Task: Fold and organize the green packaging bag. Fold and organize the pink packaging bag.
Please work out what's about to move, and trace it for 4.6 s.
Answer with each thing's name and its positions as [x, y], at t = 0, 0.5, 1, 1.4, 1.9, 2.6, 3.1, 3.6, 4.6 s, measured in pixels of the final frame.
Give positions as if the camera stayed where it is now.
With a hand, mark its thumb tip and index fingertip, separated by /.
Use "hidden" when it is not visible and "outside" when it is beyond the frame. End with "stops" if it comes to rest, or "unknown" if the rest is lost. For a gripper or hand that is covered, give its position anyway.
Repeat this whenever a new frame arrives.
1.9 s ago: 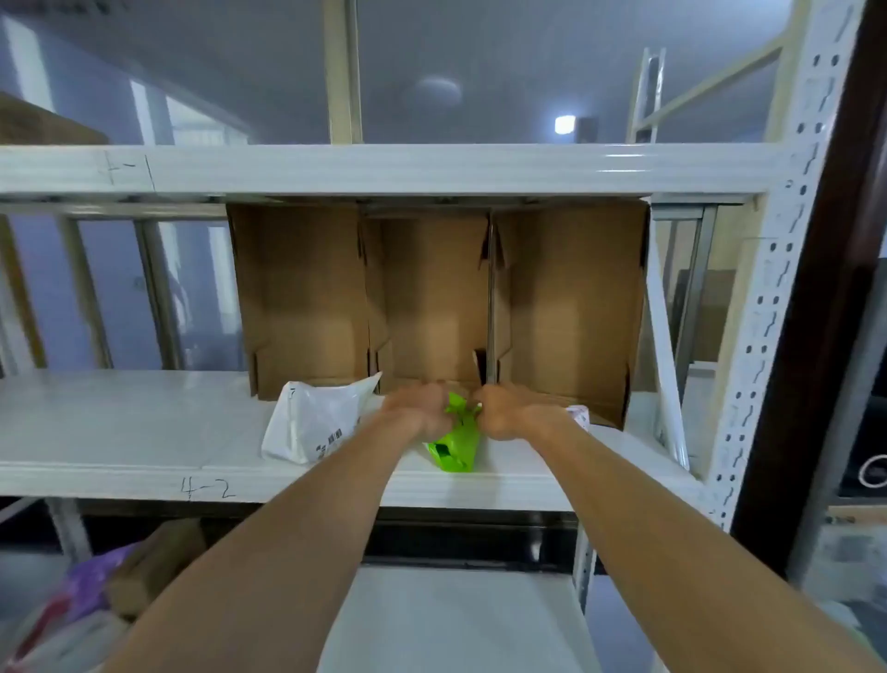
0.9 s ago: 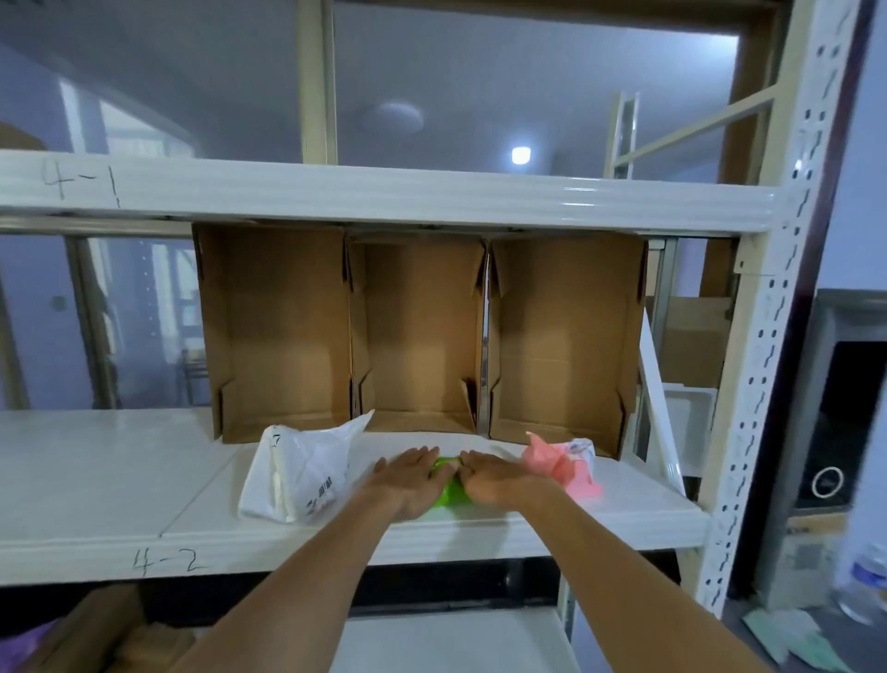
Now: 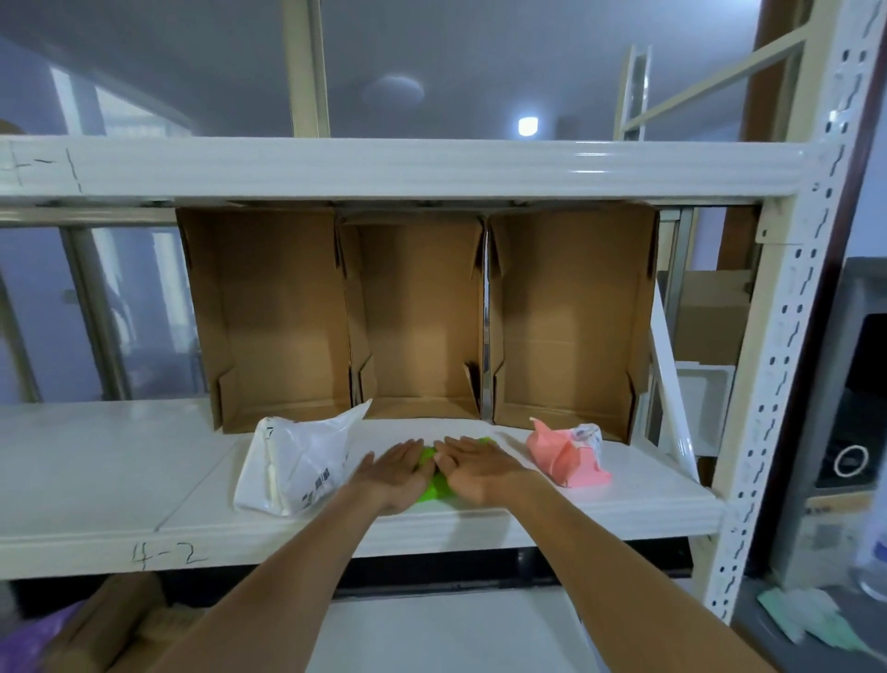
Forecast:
pink packaging bag: [568, 454] [568, 454] [569, 466] [539, 458] [517, 432] [515, 431] [564, 449] [581, 453] [568, 463]
left hand: [430, 458]/[419, 440] [457, 474]/[415, 439] [520, 444]/[508, 455] [544, 424]/[529, 422] [507, 423]/[506, 393] [477, 406]/[483, 414] [529, 451]/[527, 438] [510, 442]/[506, 429] [564, 468]/[547, 432]
right hand: [442, 456]/[437, 441] [466, 447]/[471, 424] [573, 439]/[582, 452] [541, 433]/[549, 448] [525, 414]/[522, 425] [537, 418]/[533, 423] [586, 431]/[586, 445] [614, 443]/[623, 454] [558, 470]/[560, 436]

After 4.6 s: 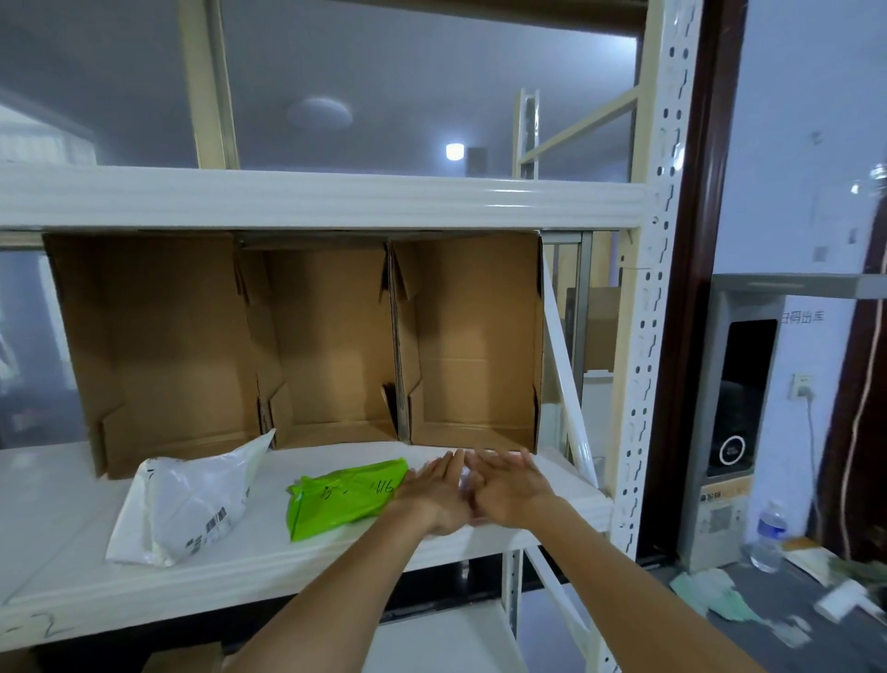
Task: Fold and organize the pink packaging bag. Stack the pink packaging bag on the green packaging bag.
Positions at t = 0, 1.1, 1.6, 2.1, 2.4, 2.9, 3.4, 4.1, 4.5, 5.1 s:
green packaging bag: [346, 498] [346, 498] [346, 498] [346, 498] [346, 498] [346, 498] [346, 498] [346, 498] [330, 428] [324, 437]
pink packaging bag: [468, 479] [452, 463] [349, 472] [352, 505] [357, 465] [361, 478] [359, 452] [366, 436] [374, 467] [389, 460]
left hand: [471, 483]/[458, 448] [397, 456]/[402, 423] [305, 460]/[301, 462] [348, 504]/[347, 482] [351, 471]/[351, 443] [317, 467]/[274, 454] [314, 475]/[312, 426] [329, 454]/[305, 405] [331, 457]/[337, 451] [367, 482]/[356, 452]
right hand: [466, 485]/[471, 451] [477, 440]/[505, 416] [367, 471]/[372, 455] [348, 513]/[354, 485] [357, 476]/[365, 447] [382, 469]/[412, 469] [377, 463]/[387, 450] [379, 439]/[403, 408] [396, 464]/[400, 449] [414, 471]/[414, 451]

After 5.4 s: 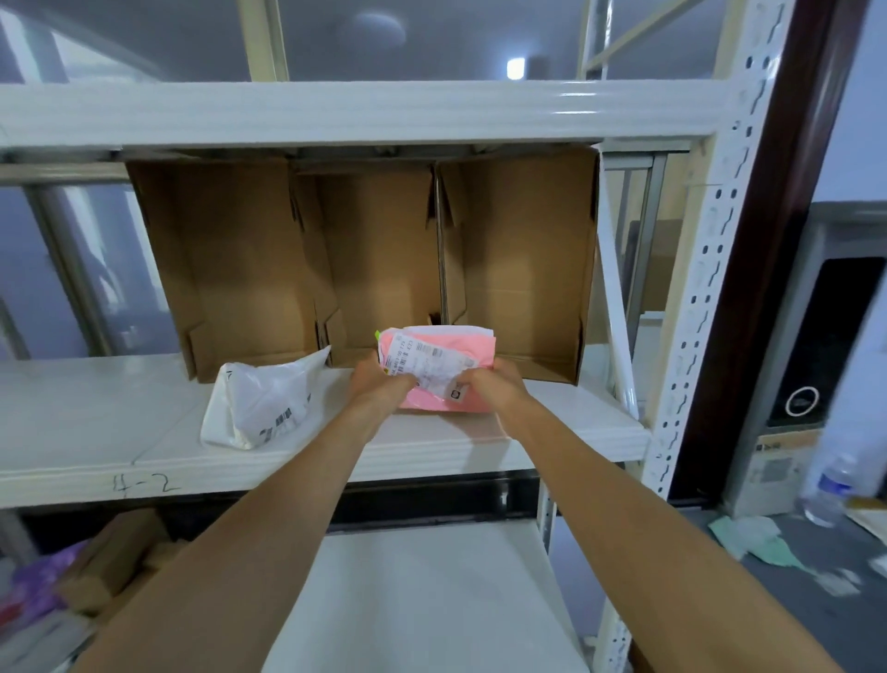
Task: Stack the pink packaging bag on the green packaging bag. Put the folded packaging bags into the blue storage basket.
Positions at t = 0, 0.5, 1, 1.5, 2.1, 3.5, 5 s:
green packaging bag: [378, 336] [363, 413] hidden hidden hidden outside outside
pink packaging bag: [435, 368] [439, 428] [411, 582] outside outside outside outside
left hand: [411, 382]/[405, 360] [421, 413]/[400, 388] [413, 515]/[402, 484] [424, 640]/[413, 609] outside outside outside
right hand: [460, 385]/[461, 367] [468, 417]/[477, 396] [481, 515]/[479, 492] [478, 640]/[476, 617] outside outside outside

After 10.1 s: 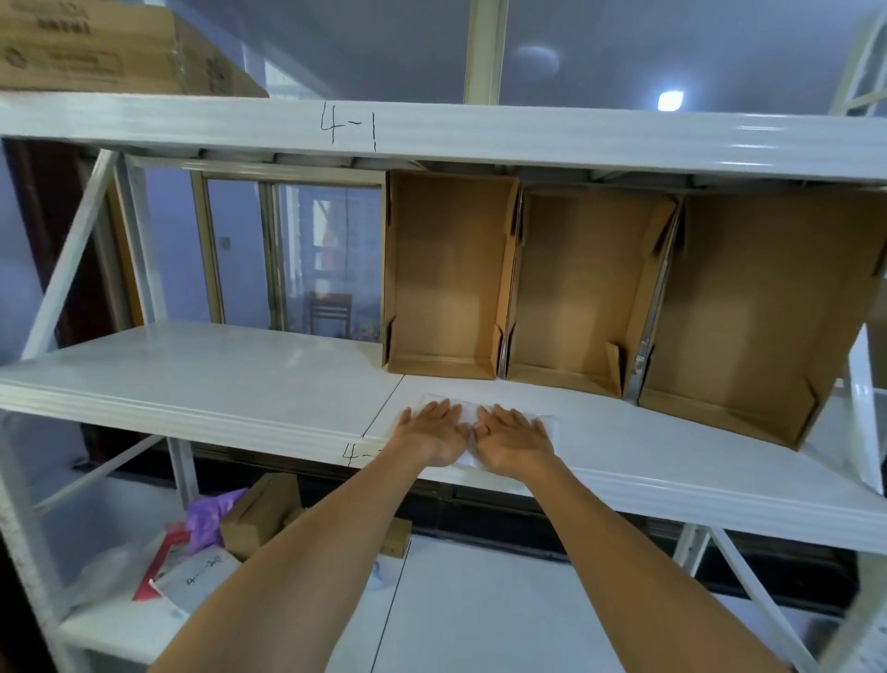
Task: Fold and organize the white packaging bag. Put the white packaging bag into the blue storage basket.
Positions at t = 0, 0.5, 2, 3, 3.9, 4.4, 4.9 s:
white packaging bag: [471, 434] [477, 436] [577, 373] [704, 549] outside outside outside
left hand: [464, 423]/[456, 402] [449, 414]/[432, 392] [496, 383]/[493, 367] [596, 545]/[583, 518] outside outside outside
right hand: [477, 426]/[484, 407] [510, 419]/[528, 397] [653, 398]/[646, 383] [814, 581]/[794, 555] outside outside outside

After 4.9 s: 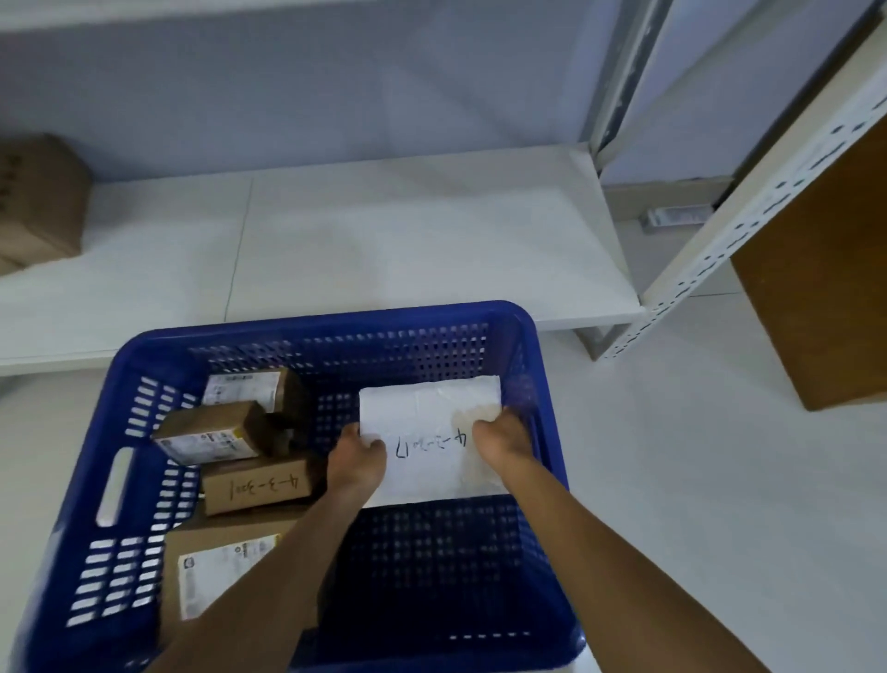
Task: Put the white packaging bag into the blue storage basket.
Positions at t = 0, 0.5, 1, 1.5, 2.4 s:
white packaging bag: [432, 440] [436, 421] [444, 441] [443, 442] [444, 416]
left hand: [374, 440]/[366, 427] [403, 425]/[383, 411] [416, 424]/[390, 402] [406, 430]/[383, 405] [411, 434]/[384, 411]
right hand: [480, 428]/[496, 415] [457, 422]/[496, 387] [465, 430]/[486, 395] [460, 438]/[480, 406] [448, 501]/[451, 479]

